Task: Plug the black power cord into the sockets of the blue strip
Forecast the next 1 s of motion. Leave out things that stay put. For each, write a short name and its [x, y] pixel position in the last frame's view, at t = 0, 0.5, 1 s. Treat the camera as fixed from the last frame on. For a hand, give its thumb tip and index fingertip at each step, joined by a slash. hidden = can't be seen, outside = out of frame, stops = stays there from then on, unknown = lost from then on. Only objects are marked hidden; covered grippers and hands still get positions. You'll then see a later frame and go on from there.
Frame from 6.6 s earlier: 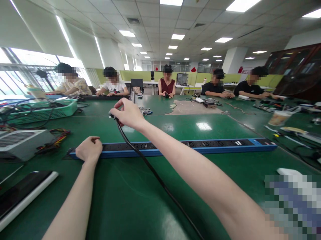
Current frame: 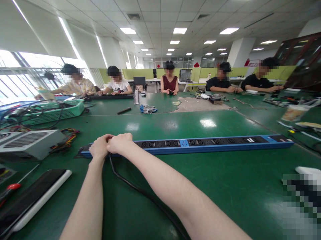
black power cord: [132, 186] [125, 180] [152, 172]
right hand: [110, 145]/[114, 144] [110, 144]/[115, 141] [120, 128]/[125, 126]

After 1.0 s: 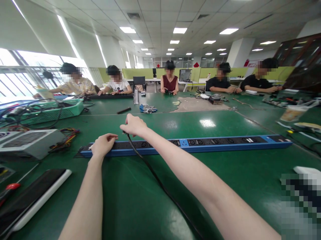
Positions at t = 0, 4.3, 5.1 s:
black power cord: [152, 171] [119, 183] [120, 179]
left hand: [116, 138]/[116, 137] [105, 133]/[108, 136] [105, 133]/[109, 137]
right hand: [121, 127]/[126, 125] [123, 135]/[129, 138] [132, 132]/[137, 138]

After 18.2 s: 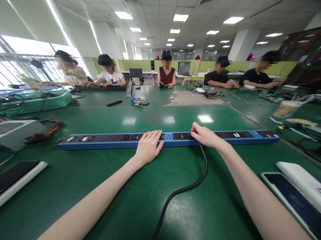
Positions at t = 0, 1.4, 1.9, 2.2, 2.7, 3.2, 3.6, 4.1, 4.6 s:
black power cord: [194, 185] [193, 187] [194, 183] [215, 179] [215, 182] [207, 179] [202, 165] [204, 169] [204, 170]
right hand: [193, 133]/[194, 133] [194, 133]/[197, 136] [199, 125]/[204, 131] [220, 115]/[226, 122] [214, 128]/[215, 128] [221, 136]/[222, 133] [215, 118]/[222, 120] [211, 125]/[216, 131] [208, 127]/[212, 132]

